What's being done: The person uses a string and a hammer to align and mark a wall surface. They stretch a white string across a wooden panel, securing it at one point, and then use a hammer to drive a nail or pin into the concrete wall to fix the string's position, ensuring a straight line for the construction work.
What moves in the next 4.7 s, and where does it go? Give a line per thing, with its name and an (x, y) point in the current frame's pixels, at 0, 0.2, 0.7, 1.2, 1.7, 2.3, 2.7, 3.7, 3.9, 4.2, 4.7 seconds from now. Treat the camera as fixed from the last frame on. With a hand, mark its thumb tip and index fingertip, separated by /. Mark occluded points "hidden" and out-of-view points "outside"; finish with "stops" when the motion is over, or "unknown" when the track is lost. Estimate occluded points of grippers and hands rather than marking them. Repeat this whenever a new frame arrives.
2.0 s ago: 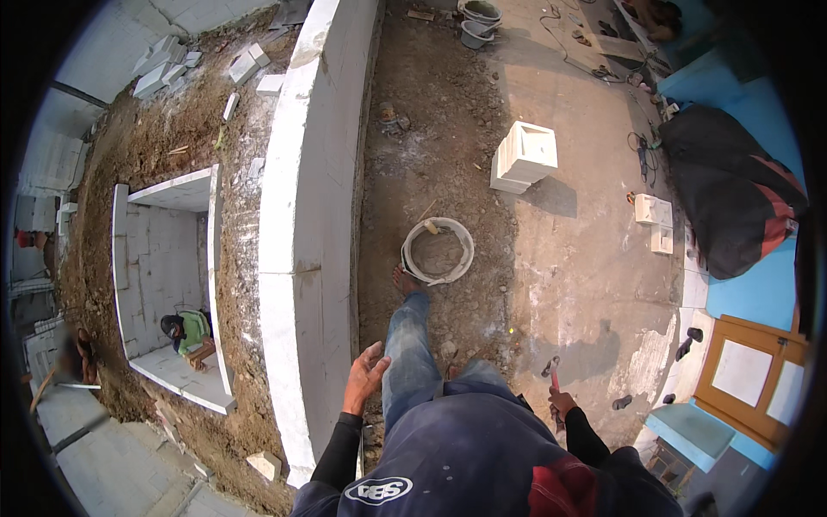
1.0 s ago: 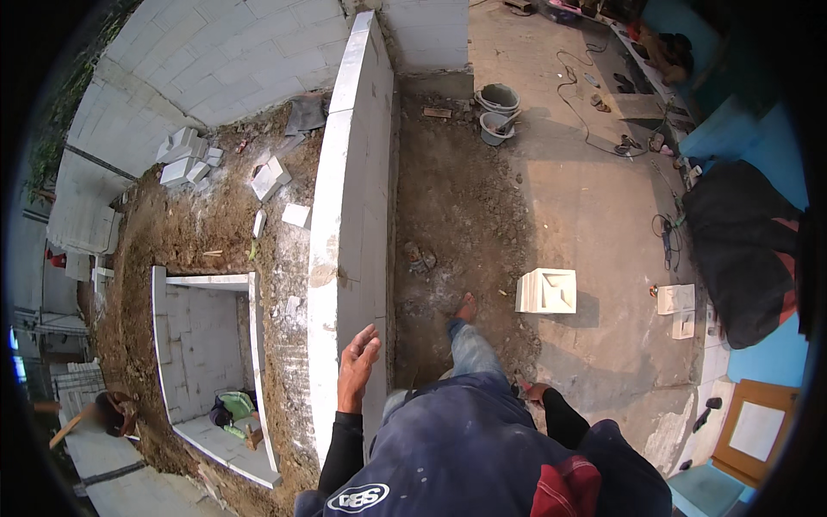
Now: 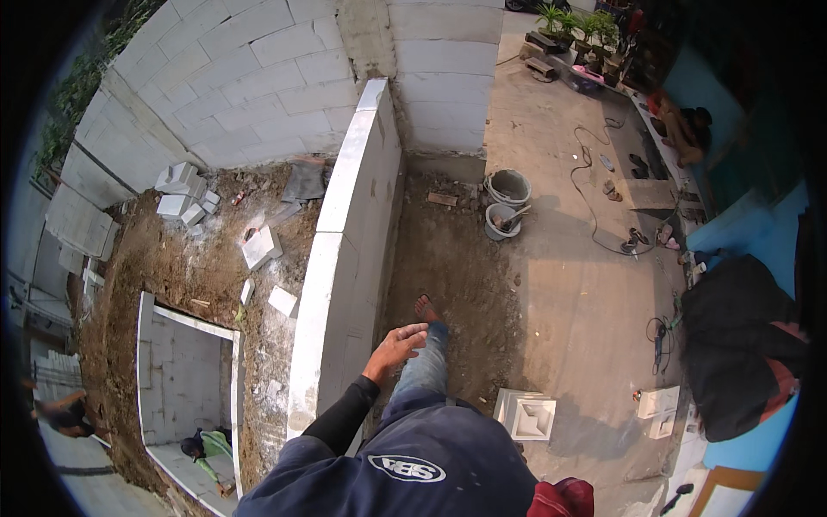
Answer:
red-handled hammer: hidden hidden hidden hidden (544, 236) (518, 212) (505, 193) (512, 206) (513, 202) (509, 199) (505, 173)
left hand: (424, 333)/(425, 327) (417, 267)/(420, 267) (383, 163)/(386, 174) (389, 107)/(396, 113) (392, 90)/(389, 101) (390, 93)/(390, 102) (387, 95)/(391, 104) (394, 92)/(398, 94) stops
right hand: (519, 434)/(519, 443) (519, 404)/(519, 415) (509, 328)/(510, 342) (509, 263)/(514, 273) (535, 230)/(536, 242) (509, 209)/(512, 219) (496, 190)/(499, 199) (505, 203)/(508, 218) (506, 201)/(508, 214) (501, 196)/(506, 213) (497, 174)/(503, 181)

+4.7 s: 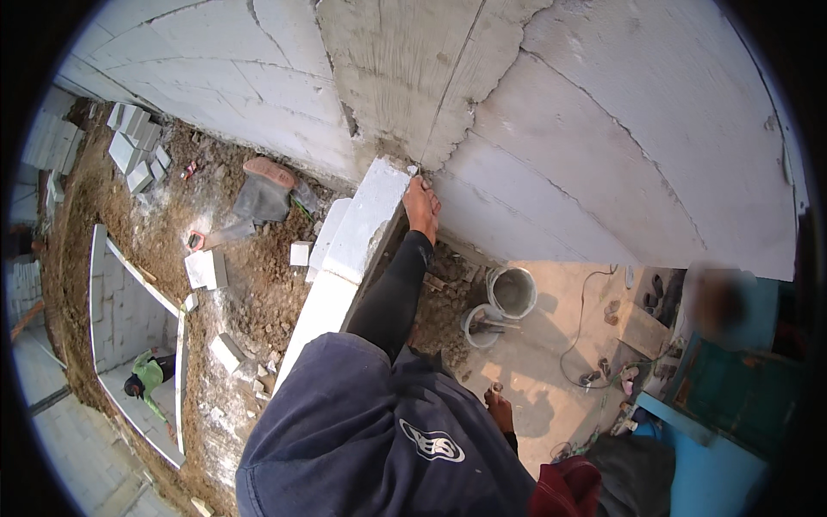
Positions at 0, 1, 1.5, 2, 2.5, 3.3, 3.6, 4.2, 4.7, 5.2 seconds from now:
red-handled hammer: (496, 396) (490, 322) (474, 326) (473, 318) (483, 312) (488, 381) (485, 376) (487, 407) (487, 395) (482, 394)
white string: hidden (442, 300) hidden hidden hidden (385, 235) stops
small steel nail: hidden (448, 298) (455, 284) (453, 273) (422, 201) (436, 139) (440, 133) (391, 172) (440, 133) (441, 131)
left hand: (421, 177)/(424, 189) (434, 289)/(422, 320) (451, 291)/(449, 286) (448, 282)/(450, 275) (426, 212)/(422, 203) (433, 143)/(431, 135) (437, 136)/(430, 129) (389, 177)/(385, 172) (438, 139)/(435, 132) (435, 136)/(432, 131)
right hand: (486, 394)/(487, 403) (465, 294)/(464, 293) (464, 287)/(461, 292) (465, 281)/(463, 285) (470, 273)/(475, 283) (475, 367)/(474, 372) (471, 367)/(473, 368) (479, 413)/(485, 417) (480, 400)/(484, 405) (476, 400)/(479, 406)

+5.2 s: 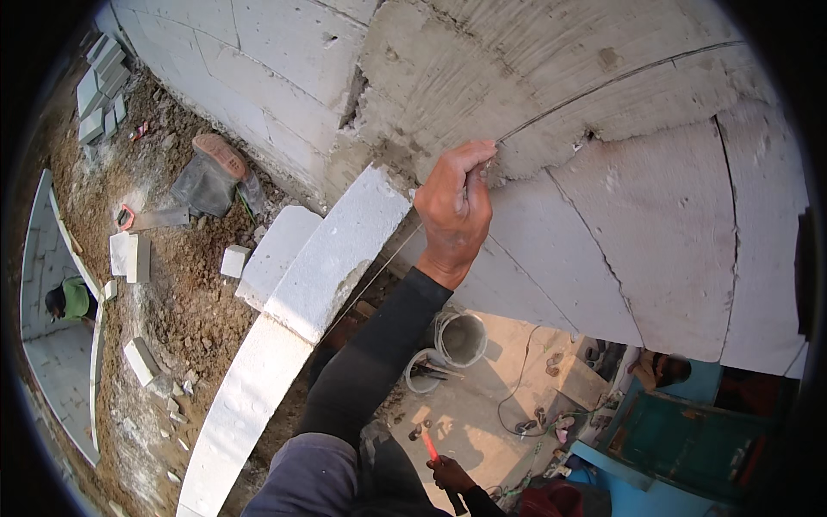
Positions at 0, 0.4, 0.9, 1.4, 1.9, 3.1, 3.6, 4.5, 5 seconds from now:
red-handled hammer: (434, 455) (434, 451) (453, 424) (549, 341) (534, 282) (553, 302) (544, 286) (553, 342) (549, 268)
white string: (377, 274) (377, 273) (378, 265) (381, 264) (382, 274) (365, 296) (370, 286) (373, 282) (355, 307)
left hand: (481, 157)/(484, 149) (484, 161)/(488, 152) (476, 164)/(489, 151) (473, 173)/(495, 156) (483, 171)/(493, 155) (501, 169)/(494, 153) (492, 168)/(491, 153) (495, 167)/(498, 149) (489, 160)/(494, 145)
right hand: (428, 462)/(430, 467) (428, 458)/(430, 462) (450, 435)/(453, 440) (538, 335)/(553, 326) (520, 306)/(544, 302) (536, 314)/(541, 311) (533, 296)/(543, 300) (527, 314)/(551, 307) (541, 283)/(545, 296)

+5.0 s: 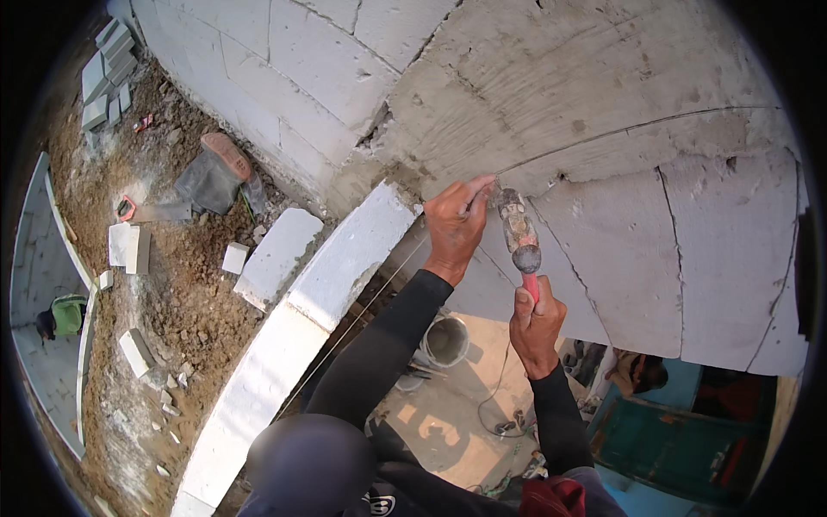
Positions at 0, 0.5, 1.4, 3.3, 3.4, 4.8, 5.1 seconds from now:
red-handled hammer: (529, 274) (556, 305) (593, 302) (438, 434) (438, 435) (444, 426) (435, 432)
white string: (372, 300) (374, 309) (370, 332) hidden hidden hidden hidden
left hand: (486, 187)/(491, 176) (492, 188)/(489, 186) (497, 179)/(497, 185) (461, 172)/(459, 165) (461, 172)/(459, 165) (490, 179)/(478, 188) (481, 175)/(475, 179)
right hand: (521, 285)/(524, 296) (529, 290)/(531, 293) (565, 311)/(555, 312) (440, 434)/(430, 450) (439, 435)/(430, 451) (443, 425)/(442, 441) (435, 434)/(433, 448)

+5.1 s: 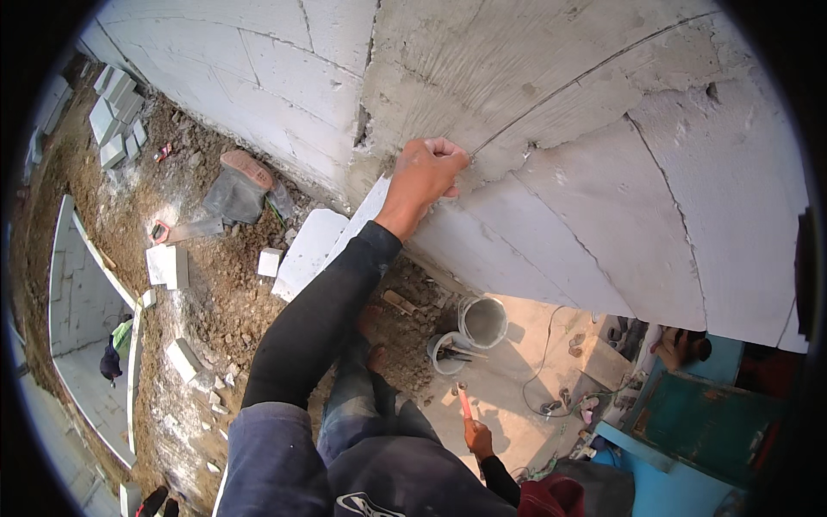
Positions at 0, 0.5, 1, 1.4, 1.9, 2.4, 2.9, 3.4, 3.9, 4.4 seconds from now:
red-handled hammer: (468, 414) (455, 405) (438, 412) (426, 421) (439, 426) (438, 424) (435, 436) (452, 426) (474, 369) (468, 351)
white string: hidden hidden (402, 235) (389, 279) (381, 294) (396, 247) (371, 287) (368, 304) (365, 320) (293, 446)
left hand: (463, 155)/(459, 160) (456, 166)/(458, 153) (453, 157)/(437, 148) (450, 148)/(435, 139) (436, 143)/(432, 137) (438, 147)/(431, 140) (435, 152)/(431, 144) (438, 160)/(438, 147) (319, 366)/(320, 354) (295, 454)/(295, 447)
right hand: (467, 416)/(467, 430) (455, 410)/(451, 424) (439, 410)/(434, 427) (427, 416)/(421, 430) (440, 423)/(431, 436) (436, 425)/(430, 432) (436, 434)/(423, 446) (453, 422)/(446, 437) (474, 371)/(474, 384) (464, 349)/(475, 357)

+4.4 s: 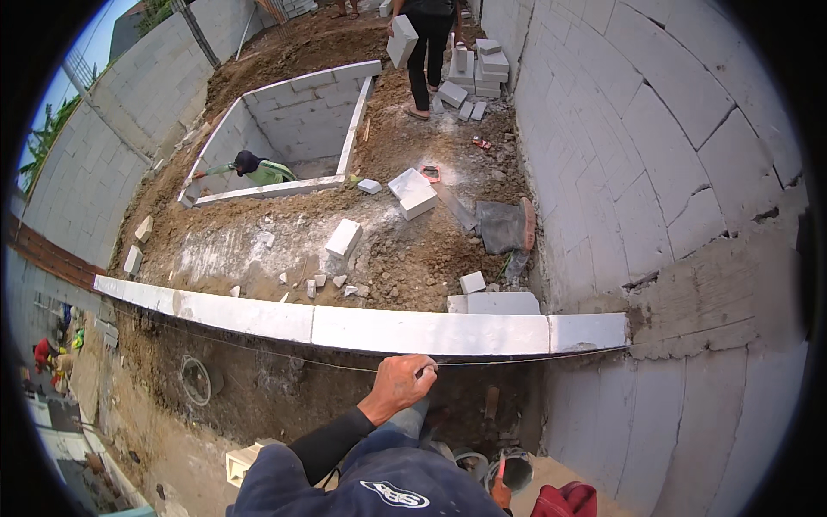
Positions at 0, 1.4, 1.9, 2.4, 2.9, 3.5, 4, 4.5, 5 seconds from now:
red-handled hammer: (500, 476) (427, 396) (293, 372) (168, 351) (152, 329) (128, 293) (142, 291) (105, 302) hidden
white string: (439, 364) (224, 378) (161, 345) (117, 337) (123, 306) (100, 302) (94, 311) (93, 311) (86, 302)
left hand: (433, 369)/(434, 367) (270, 374)/(268, 373) (184, 339)/(183, 335) (136, 326)/(134, 322) (134, 294)/(132, 293) (95, 303)/(95, 300) (92, 313)/(92, 311) (91, 314)/(91, 311) (84, 305)/(84, 304)
right hand: (502, 471)/(497, 484) (457, 322)/(473, 335) (340, 369)/(366, 376) (229, 346)/(251, 350) (200, 327)/(216, 332) (168, 292)/(175, 285) (173, 284)/(175, 270) (107, 325)/(113, 318) (86, 298)/(90, 299)

